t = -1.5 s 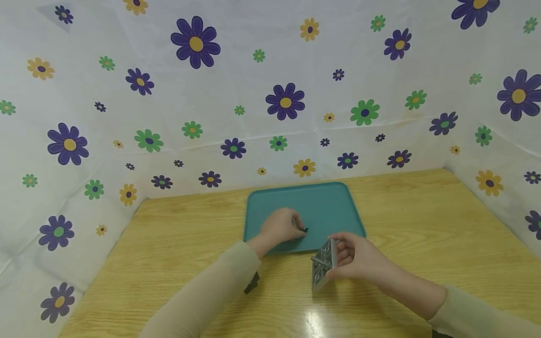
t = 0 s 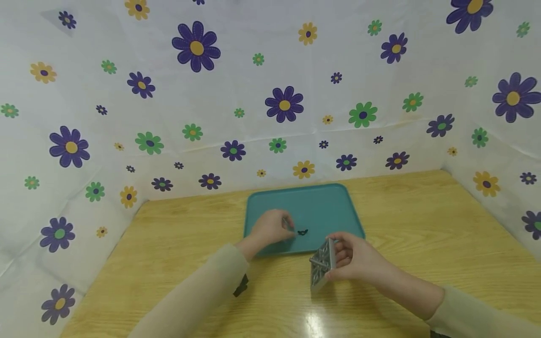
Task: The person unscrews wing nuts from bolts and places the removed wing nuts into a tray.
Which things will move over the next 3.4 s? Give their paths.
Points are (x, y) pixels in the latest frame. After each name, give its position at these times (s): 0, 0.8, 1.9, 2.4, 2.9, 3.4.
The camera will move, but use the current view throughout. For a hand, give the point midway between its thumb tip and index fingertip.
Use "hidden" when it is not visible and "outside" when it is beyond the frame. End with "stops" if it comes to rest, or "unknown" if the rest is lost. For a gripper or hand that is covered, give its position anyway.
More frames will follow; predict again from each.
gray square plate with bolt: (322, 265) (317, 264) (305, 273) (305, 278) stops
left hand: (284, 229) (278, 234) (256, 251) (254, 261) (253, 273) (257, 283)
right hand: (315, 250) (311, 250) (302, 261) (302, 264) (303, 268) (305, 275)

